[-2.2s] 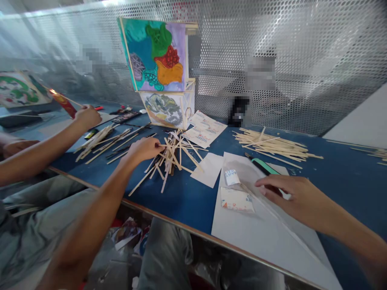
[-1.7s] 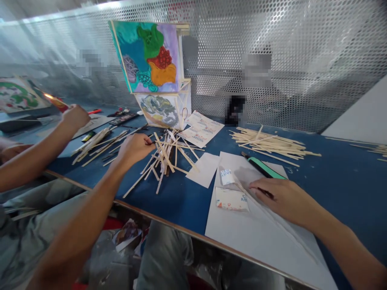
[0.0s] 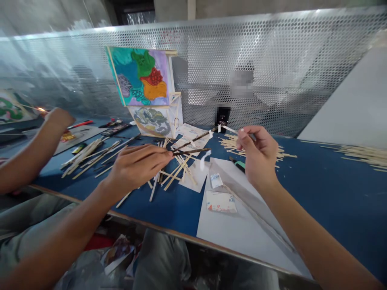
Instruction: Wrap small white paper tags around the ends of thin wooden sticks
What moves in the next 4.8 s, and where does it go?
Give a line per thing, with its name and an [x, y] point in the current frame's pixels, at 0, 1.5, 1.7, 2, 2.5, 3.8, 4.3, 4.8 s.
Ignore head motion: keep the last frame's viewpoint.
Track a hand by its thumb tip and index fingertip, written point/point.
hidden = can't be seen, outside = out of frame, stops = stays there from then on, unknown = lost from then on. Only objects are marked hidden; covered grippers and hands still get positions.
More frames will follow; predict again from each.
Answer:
dark thin stick: [192, 142] [209, 164] [209, 167] [213, 166] [229, 160] [164, 141] hidden hidden
narrow white paper strip: [229, 129] [219, 164] [228, 174] [243, 171] [252, 173] hidden [214, 281] [221, 263]
left hand: [168, 159]/[169, 161] [189, 176]/[191, 178] [190, 177]/[194, 179] [193, 180]/[196, 180] [191, 188]/[197, 184] [144, 167]/[141, 167] [124, 174]/[114, 158] [218, 268]/[218, 262]
right hand: [239, 135]/[239, 135] [213, 168]/[211, 172] [219, 166]/[218, 170] [232, 163]/[231, 164] [237, 165]/[237, 166] unknown

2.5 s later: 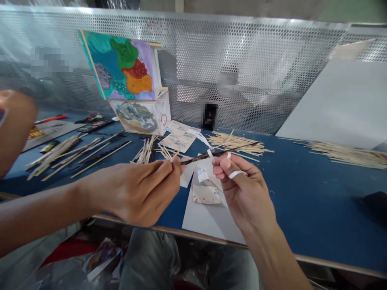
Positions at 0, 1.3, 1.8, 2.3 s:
dark thin stick: [210, 155] [149, 138] hidden hidden
narrow white paper strip: [230, 165] hidden [200, 270] [206, 253]
left hand: [175, 183]/[182, 179] [127, 165]/[123, 164] [104, 173]/[93, 156] [204, 257]/[204, 252]

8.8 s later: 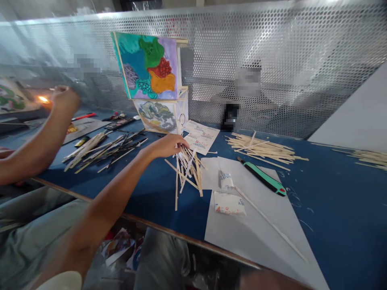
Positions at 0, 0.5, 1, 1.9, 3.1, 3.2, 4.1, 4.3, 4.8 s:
long pale wooden stick: [269, 222] hidden hidden hidden [274, 218] [278, 216] [219, 154] [218, 162] [224, 160]
small folded printed paper: [226, 180] [226, 180] [226, 180] [226, 180] [226, 180] [226, 180] [229, 172] [233, 176] [238, 175]
left hand: [182, 148]/[189, 149] [171, 155]/[174, 158] [174, 161]/[181, 160] [184, 161]/[185, 163] [192, 175]/[191, 178] [188, 168]/[187, 171] [220, 161]/[222, 165] [229, 170]/[227, 172] [227, 169]/[229, 178]
right hand: [221, 267]/[218, 244] [192, 156]/[195, 161] [189, 166]/[187, 164] [185, 148]/[191, 153] [250, 196]/[259, 205] [253, 192]/[260, 199] [226, 181]/[224, 168] [230, 187]/[232, 167] [239, 178]/[240, 178]

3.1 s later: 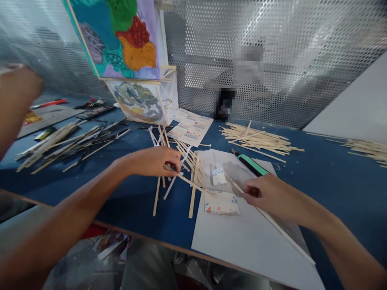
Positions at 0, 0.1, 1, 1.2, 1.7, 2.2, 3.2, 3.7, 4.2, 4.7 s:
long pale wooden stick: [269, 217] [274, 216] [209, 148] [208, 157] [215, 155] [227, 175] [235, 168] [232, 172] [241, 168] [237, 169]
small folded printed paper: [218, 176] [218, 176] [221, 168] [225, 174] [231, 173] [236, 166] [226, 170] [244, 150] [266, 145] [253, 150]
bunch of short wooden sticks: [175, 164] [176, 162] [174, 154] stops
left hand: [178, 172]/[178, 176] [174, 165]/[173, 167] [210, 156]/[212, 161] [220, 167]/[218, 169] [218, 167]/[220, 176] [223, 180]/[227, 198] [228, 184]/[227, 203] [227, 181]/[225, 200] [228, 179]/[227, 196] [226, 179]/[217, 194]
right hand: [244, 194]/[253, 204] [247, 189]/[255, 197] [217, 179]/[216, 163] [222, 188]/[224, 164] [232, 176]/[233, 177] [238, 170]/[237, 169] [229, 165]/[231, 173] [238, 154]/[242, 165] [258, 148]/[263, 158] [240, 158]/[248, 168]

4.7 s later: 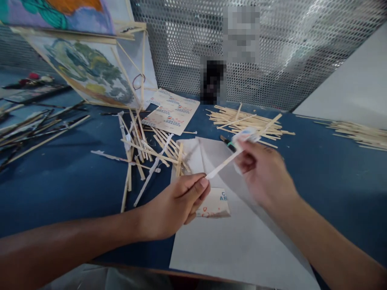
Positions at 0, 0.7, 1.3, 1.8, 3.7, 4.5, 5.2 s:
long pale wooden stick: [225, 164] [220, 163] [223, 161] [232, 153] [237, 165] [193, 145] [182, 148]
small folded printed paper: [245, 139] [227, 149] [219, 153] [214, 165] hidden hidden hidden
left hand: [211, 177]/[200, 198] [207, 176]/[197, 195] [209, 183]/[198, 205] [211, 184]/[197, 207] [213, 191]/[199, 213] [195, 165]/[201, 164] [197, 178]/[200, 154]
right hand: [229, 149]/[239, 162] [219, 149]/[227, 163] [225, 150]/[233, 158] [229, 137]/[236, 144] unknown

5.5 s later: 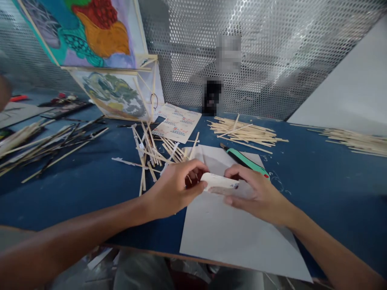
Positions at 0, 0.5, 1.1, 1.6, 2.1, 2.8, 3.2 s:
larger printed paper piece: [220, 184] [221, 191] [214, 185] [219, 188] [217, 194] [227, 168] [231, 158]
left hand: [208, 185]/[209, 180] [208, 166]/[213, 166] [214, 179]/[206, 180] [219, 201]/[215, 197] [218, 197]/[210, 208] [214, 174]/[206, 158] [187, 172]/[180, 173]
right hand: [226, 193]/[226, 184] [240, 183]/[236, 189] [227, 198]/[225, 195] [223, 188]/[228, 190] [220, 190]/[229, 199] [231, 176]/[230, 173] [230, 157]/[229, 157]

